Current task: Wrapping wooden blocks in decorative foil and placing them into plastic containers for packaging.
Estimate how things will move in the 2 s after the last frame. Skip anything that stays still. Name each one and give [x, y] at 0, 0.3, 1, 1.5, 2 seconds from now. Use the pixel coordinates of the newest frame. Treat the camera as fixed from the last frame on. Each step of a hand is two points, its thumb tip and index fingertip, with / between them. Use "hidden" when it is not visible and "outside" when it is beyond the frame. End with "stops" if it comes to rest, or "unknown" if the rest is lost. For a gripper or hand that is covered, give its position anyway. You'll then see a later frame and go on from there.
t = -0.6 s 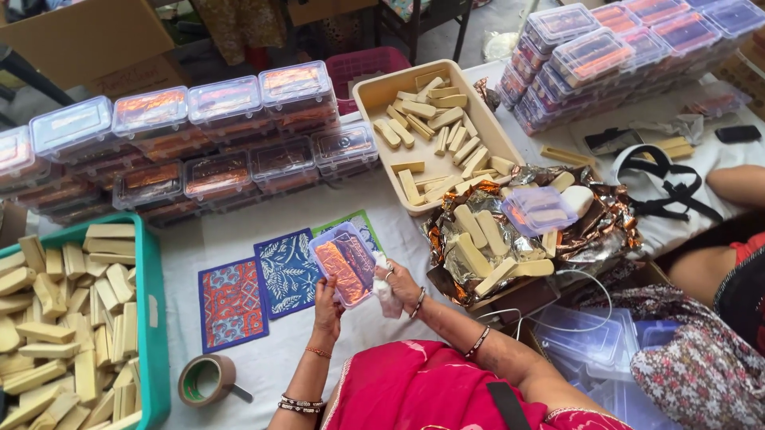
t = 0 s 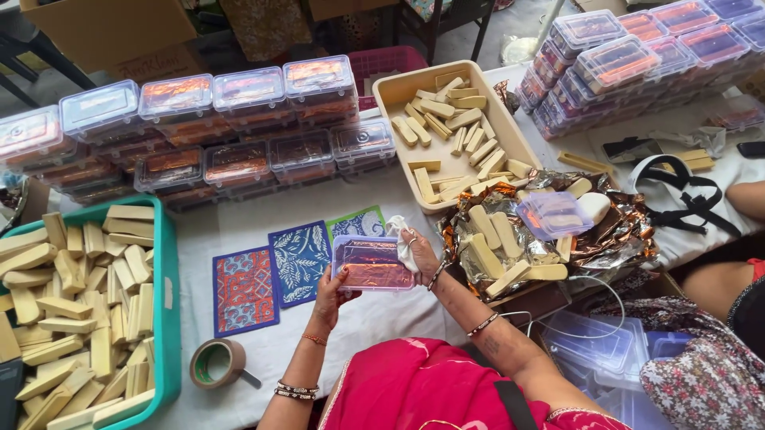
clear plastic container with orange foil contents: [373, 263] [334, 243] [316, 255] [325, 217] [336, 134]
white wiping cloth: [404, 247] [372, 267] [330, 259] [370, 271] [364, 268]
left hand: [345, 268]/[347, 261] [313, 256]/[314, 250] [310, 263]/[311, 260] [305, 223]/[304, 221] [313, 133]/[314, 139]
right hand: [402, 231]/[394, 230] [374, 246]/[370, 241] [325, 255]/[323, 229] [372, 261]/[374, 241] [363, 262]/[363, 236]

